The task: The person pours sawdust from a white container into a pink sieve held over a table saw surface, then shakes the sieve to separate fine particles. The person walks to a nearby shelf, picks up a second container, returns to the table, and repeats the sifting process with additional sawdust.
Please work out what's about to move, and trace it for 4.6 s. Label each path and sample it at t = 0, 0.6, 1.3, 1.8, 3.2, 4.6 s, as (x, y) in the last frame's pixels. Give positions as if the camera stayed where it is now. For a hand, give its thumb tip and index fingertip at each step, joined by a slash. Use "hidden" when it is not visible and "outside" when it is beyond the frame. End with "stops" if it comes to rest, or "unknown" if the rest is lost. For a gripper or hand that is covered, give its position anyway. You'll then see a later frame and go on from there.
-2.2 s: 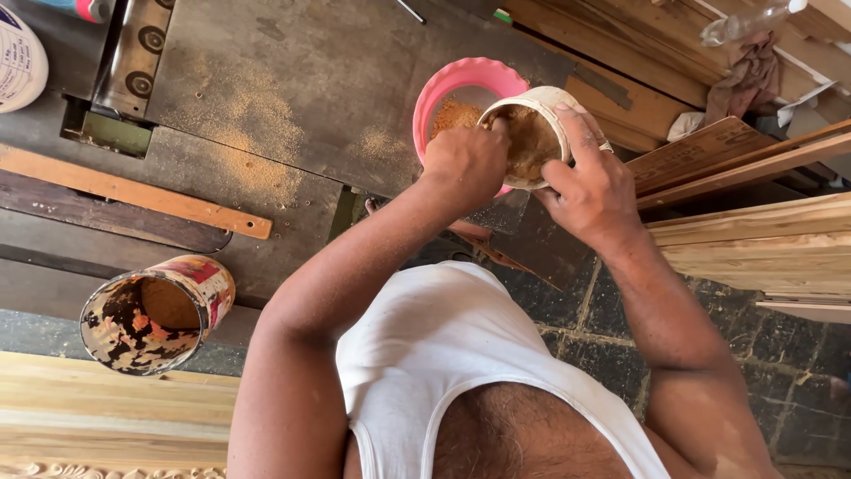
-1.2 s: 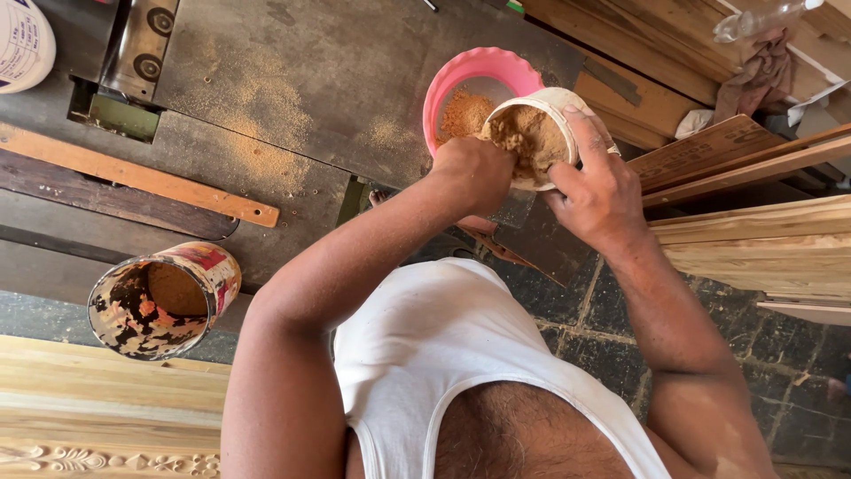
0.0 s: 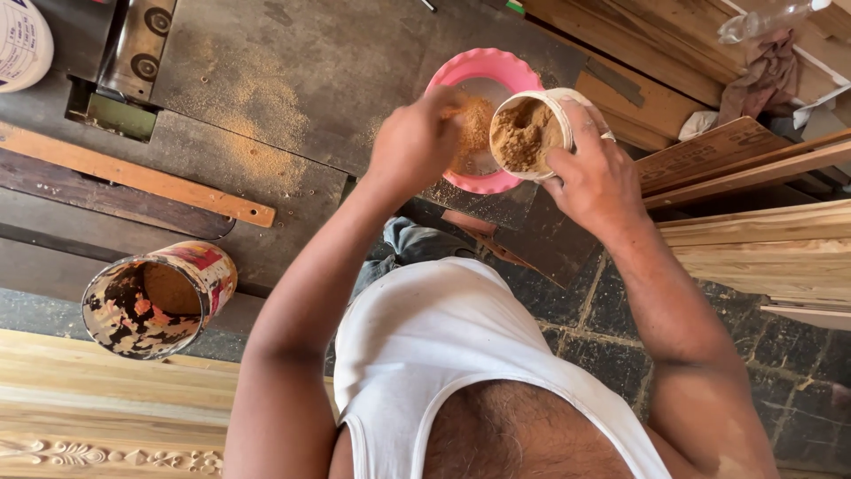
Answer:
white plastic container: (541, 133) (545, 113) (558, 108) (494, 23) (293, 29) (293, 29)
pink sieve: (481, 120) (479, 121) (485, 118) (434, 142) (505, 166) (516, 136)
left hand: (453, 123)/(454, 104) (440, 151)/(425, 158) (444, 146)/(438, 155) (398, 170)/(390, 183) (447, 197)/(436, 208) (423, 132)/(413, 98)
right hand: (541, 181)/(555, 163) (549, 155)/(560, 141) (550, 153)/(565, 135) (487, 91)/(529, 60) (518, 200)/(503, 185) (526, 180)/(514, 169)

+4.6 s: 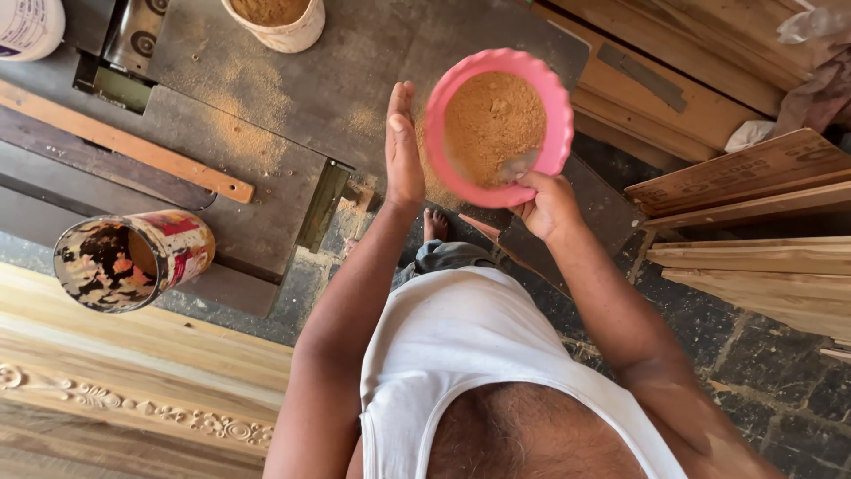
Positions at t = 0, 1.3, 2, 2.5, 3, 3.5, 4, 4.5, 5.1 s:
pink sieve: (497, 128) (504, 113) (494, 124) (500, 122) (510, 116) (495, 134) (507, 123) (513, 120) (505, 121)
left hand: (395, 117)/(397, 84) (401, 100)/(403, 69) (402, 94)/(405, 64) (403, 97)/(404, 67) (404, 99)/(407, 67) (407, 100)/(409, 69) (409, 98)/(411, 68) (410, 93)/(413, 62) (414, 92)/(415, 60)
right hand: (519, 178)/(510, 166) (523, 166)/(516, 156) (525, 168)/(518, 155) stops

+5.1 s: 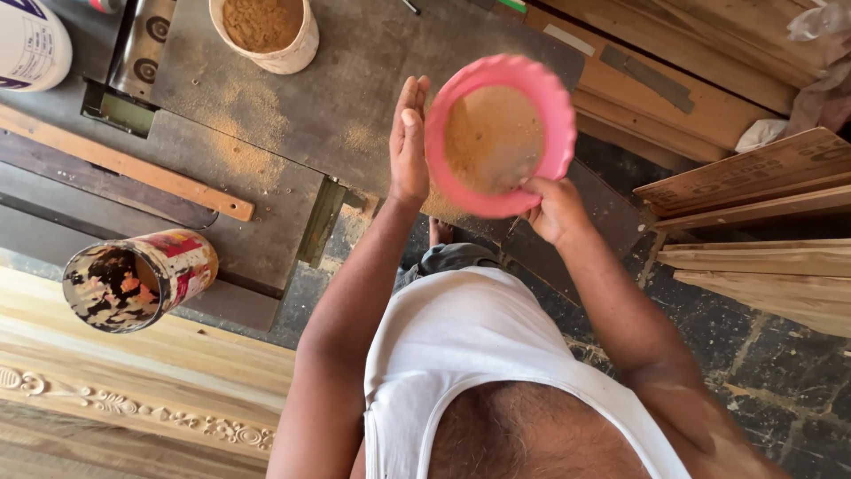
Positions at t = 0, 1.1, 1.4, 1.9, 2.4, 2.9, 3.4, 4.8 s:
pink sieve: (499, 136) (501, 147) (507, 146) (508, 155) (487, 233) (432, 287) (416, 205) (165, 173)
left hand: (404, 113)/(406, 81) (405, 119)/(408, 86) (405, 122)/(408, 90) (411, 134)/(411, 100) (345, 237)/(347, 197) (330, 393)/(328, 373) (350, 418)/(347, 416) (259, 333)/(174, 365)
right hand: (526, 183)/(519, 172) (531, 189)/(523, 177) (533, 188)/(527, 177) (537, 191)/(532, 177) (525, 251)/(517, 238) (456, 284)/(459, 278) (462, 182)/(483, 171) (311, 167)/(319, 148)

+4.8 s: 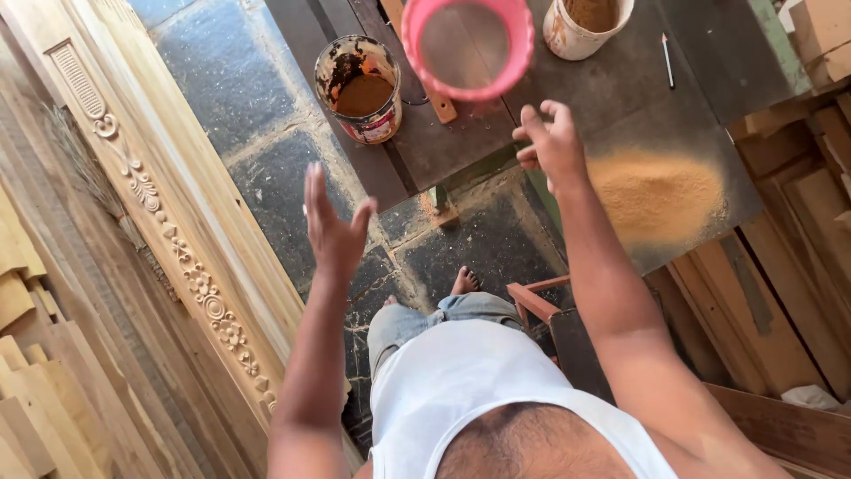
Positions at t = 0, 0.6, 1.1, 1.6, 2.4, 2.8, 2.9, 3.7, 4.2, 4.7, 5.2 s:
paint-stained tin can: (360, 90) (371, 142) (525, 249) (542, 234) (552, 236) stops
left hand: (377, 203)/(316, 169) (364, 193)/(346, 172) (510, 280)/(498, 258) (527, 263)/(518, 242) (537, 266)/(537, 242) stops
right hand: (528, 118)/(535, 114) (635, 295)/(637, 286) (687, 177)/(689, 155) (605, 184)/(591, 173) (583, 226)/(567, 217) (669, 177)/(658, 156) (642, 188)/(630, 165) (583, 226)/(565, 221) (586, 224)/(567, 215) (649, 207)/(631, 186) (622, 212)/(617, 186)

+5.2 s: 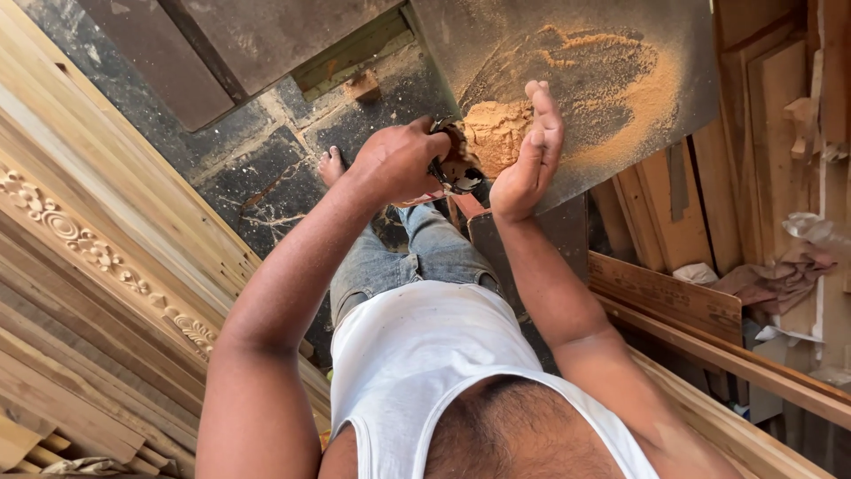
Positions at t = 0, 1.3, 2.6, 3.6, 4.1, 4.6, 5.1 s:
right hand: (537, 133)/(536, 93) (491, 141)/(466, 107) (507, 114)/(478, 82) (589, 114)/(597, 68) (589, 71)/(588, 27) (626, 104)/(629, 78) (535, 81)/(528, 42)

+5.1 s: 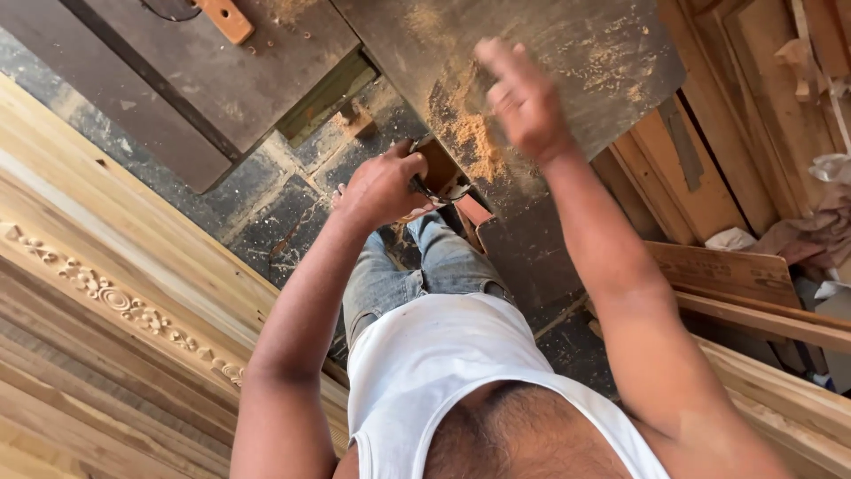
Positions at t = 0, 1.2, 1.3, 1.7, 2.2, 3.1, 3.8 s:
paint-stained tin can: (437, 173) (436, 171) (423, 178) (373, 204) (141, 145) outside outside
left hand: (428, 207)/(421, 180) (426, 212)/(416, 186) (422, 213)/(412, 187) (371, 245)/(351, 231) (188, 199)/(133, 185) outside outside
right hand: (490, 91)/(476, 59) (466, 131)/(452, 96) (441, 166)/(421, 141) (507, 156)/(488, 143) (406, 107)/(414, 85) outside outside

